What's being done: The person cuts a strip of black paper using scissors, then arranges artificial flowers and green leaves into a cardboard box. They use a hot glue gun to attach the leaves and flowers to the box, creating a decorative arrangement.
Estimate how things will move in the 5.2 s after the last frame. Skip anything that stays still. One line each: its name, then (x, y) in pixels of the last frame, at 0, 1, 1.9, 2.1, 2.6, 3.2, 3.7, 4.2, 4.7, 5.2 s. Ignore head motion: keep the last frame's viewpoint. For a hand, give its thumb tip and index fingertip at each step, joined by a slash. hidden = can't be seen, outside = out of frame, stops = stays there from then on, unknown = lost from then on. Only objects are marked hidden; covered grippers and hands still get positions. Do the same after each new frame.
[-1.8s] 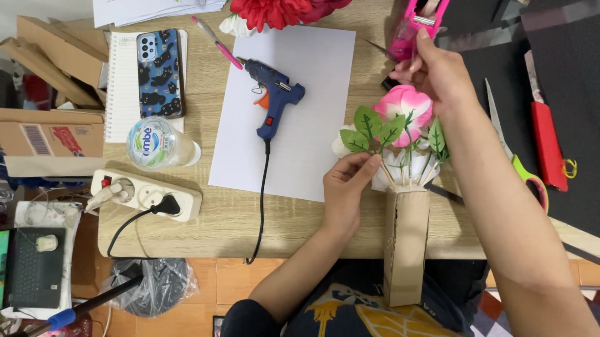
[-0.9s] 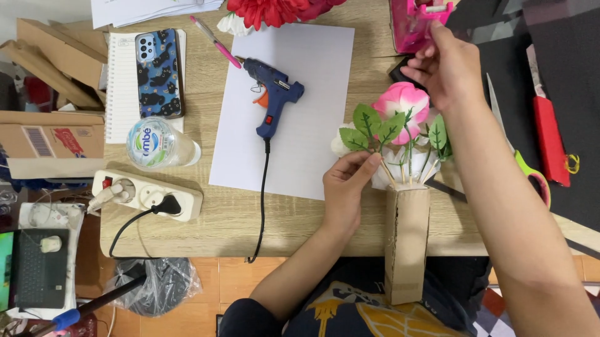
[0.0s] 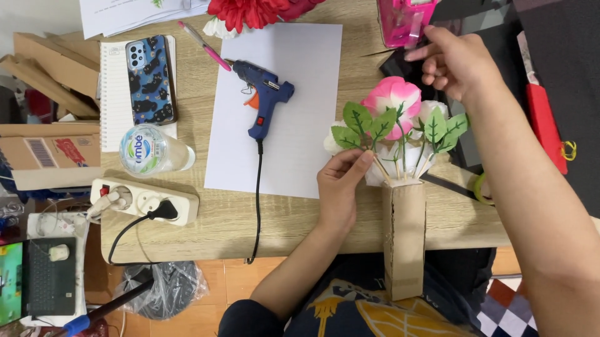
blue hot glue gun: (267, 87) (267, 87) (263, 87) (268, 88) (322, 134) (389, 180) (418, 187) (436, 197) (458, 206) (433, 197)
green three-leaf sprig: (364, 126) (329, 139) (232, 125) (233, 140) (224, 82) (226, 64) (232, 76) (195, 66) (315, 153) (289, 149)
cardboard box with artificial flowers: (405, 195) (392, 190) (376, 201) stops
white sheet of paper: (277, 112) (277, 112) (277, 112) (277, 112) (277, 112) (281, 115) (263, 112) (240, 100) (231, 125) (231, 125)
pink pen: (206, 47) (206, 47) (206, 47) (206, 47) (206, 47) (242, 105) (211, 79) (218, 100) (211, 101) (211, 101)
left hand: (369, 156)/(366, 152) (338, 157)/(334, 155) (237, 151)/(242, 153) (239, 162)/(245, 164) (224, 111)/(223, 114) (213, 80)/(213, 84) (219, 108)/(218, 97) (205, 90)/(203, 94) (319, 187)/(314, 170) (303, 168)/(295, 158)
right hand: (426, 30)/(409, 57) (382, 168)/(386, 160) (257, 122)/(272, 111) (261, 130)/(268, 115) (308, 180)/(316, 163) (365, 228)/(354, 193) (401, 221)/(380, 209) (415, 223)/(398, 212) (448, 230)/(429, 225) (420, 211)/(408, 219)

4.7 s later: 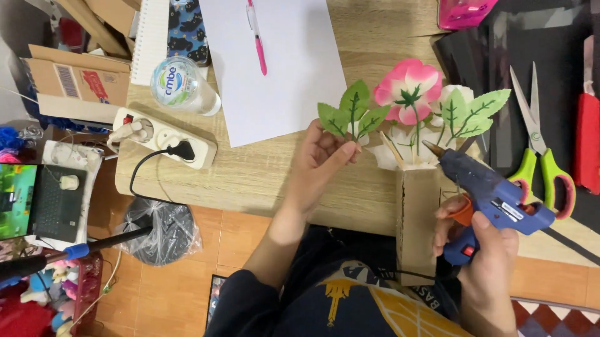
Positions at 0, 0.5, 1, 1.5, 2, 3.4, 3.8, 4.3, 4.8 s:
blue hot glue gun: (489, 195) (459, 179) (465, 186) (472, 203) (472, 200) (467, 187) (466, 194) (470, 197) (472, 196)
green three-leaf sprig: (353, 112) (326, 106) (356, 124) (362, 202) (373, 202) (367, 202) (355, 207) (365, 208) (367, 207)
left hand: (350, 148)/(348, 130) (336, 128)/(330, 116) (357, 141)/(362, 133) (339, 159)/(363, 178) (359, 158)/(378, 179) (356, 160)/(373, 181) (360, 188)/(368, 185) (373, 192)/(379, 189) (359, 177)/(373, 187)
right hand: (475, 216)/(453, 210) (448, 193)/(431, 201) (472, 209)/(454, 198) (476, 230)/(454, 220) (474, 227)/(454, 227) (473, 211)/(461, 211) (487, 215)/(457, 236) (488, 219)/(458, 242) (485, 220)/(463, 240)

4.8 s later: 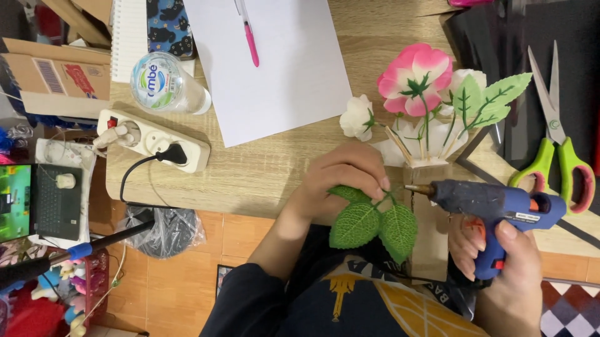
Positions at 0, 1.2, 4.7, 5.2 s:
blue hot glue gun: (495, 208) (509, 222) hidden (560, 220)
green three-leaf sprig: (375, 220) (359, 192) (456, 241) (466, 241)
left hand: (365, 186)/(381, 197) (352, 177)/(350, 174) (442, 220)/(440, 213) (454, 215)/(441, 221)
right hand: (505, 228)/(478, 246) (486, 250)/(581, 194) unknown

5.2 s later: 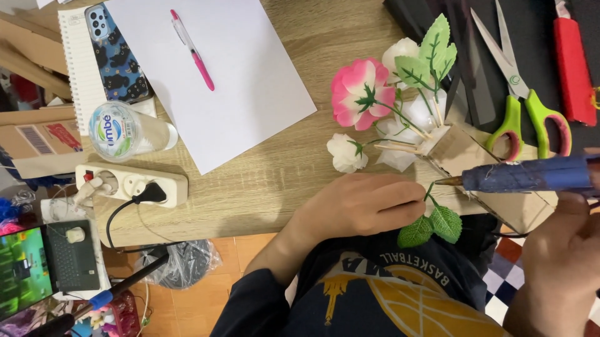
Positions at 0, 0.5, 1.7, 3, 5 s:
blue hot glue gun: (539, 175) (568, 161) (472, 110) (322, 53) (306, 38)
green three-leaf sprig: (430, 223) (448, 199) (363, 194) (258, 116) (258, 116)
left hand: (420, 197)/(408, 206) (429, 187)/(432, 179) (342, 192)/(350, 180) (245, 34)/(253, 50) (294, 37)/(284, 29)
right hand: (572, 191)/(584, 168) outside/(578, 198) (470, 134)/(471, 110) (343, 87)/(339, 37) unknown

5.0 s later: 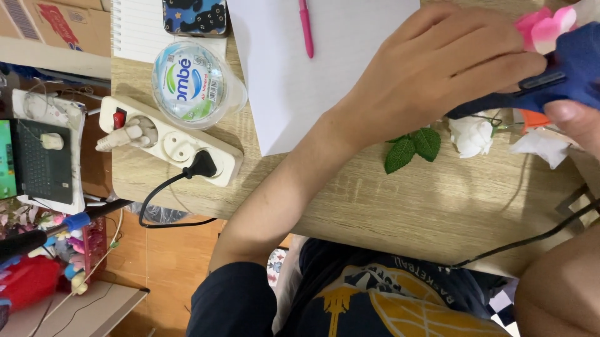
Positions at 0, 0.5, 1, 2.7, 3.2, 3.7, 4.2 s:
blue hot glue gun: (562, 82) hidden hidden (573, 97) outside outside outside
left hand: (526, 66)/(540, 57) (477, 32)/outside (466, 24)/(474, 12) (483, 50)/(495, 22) (470, 63)/(465, 51) (394, 146)/(391, 112) (400, 111)/(398, 90)

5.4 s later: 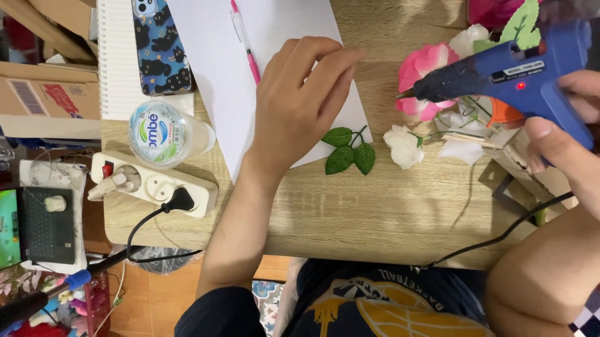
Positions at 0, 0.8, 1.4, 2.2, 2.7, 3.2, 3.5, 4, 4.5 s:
blue hot glue gun: (517, 77) (512, 83) (514, 78) (508, 81) (507, 82) (521, 75) (522, 76) (522, 75) (498, 82)
left hand: (346, 60)/(356, 55) (339, 54)/(350, 53) (330, 49)/(343, 44) (319, 50)/(347, 42) (365, 67)/(371, 70) (459, 128)/(451, 143) (455, 126)/(446, 148) (470, 131)/(450, 150) (346, 56)/(343, 60)
right hand: (533, 120)/(560, 84) (532, 120)/(558, 88) (545, 113)/(559, 85) (538, 114)/(552, 87) (538, 115)/(551, 86) (551, 115)/(565, 86) (551, 113)/(566, 84) (551, 113)/(565, 83) (529, 116)/(538, 87)

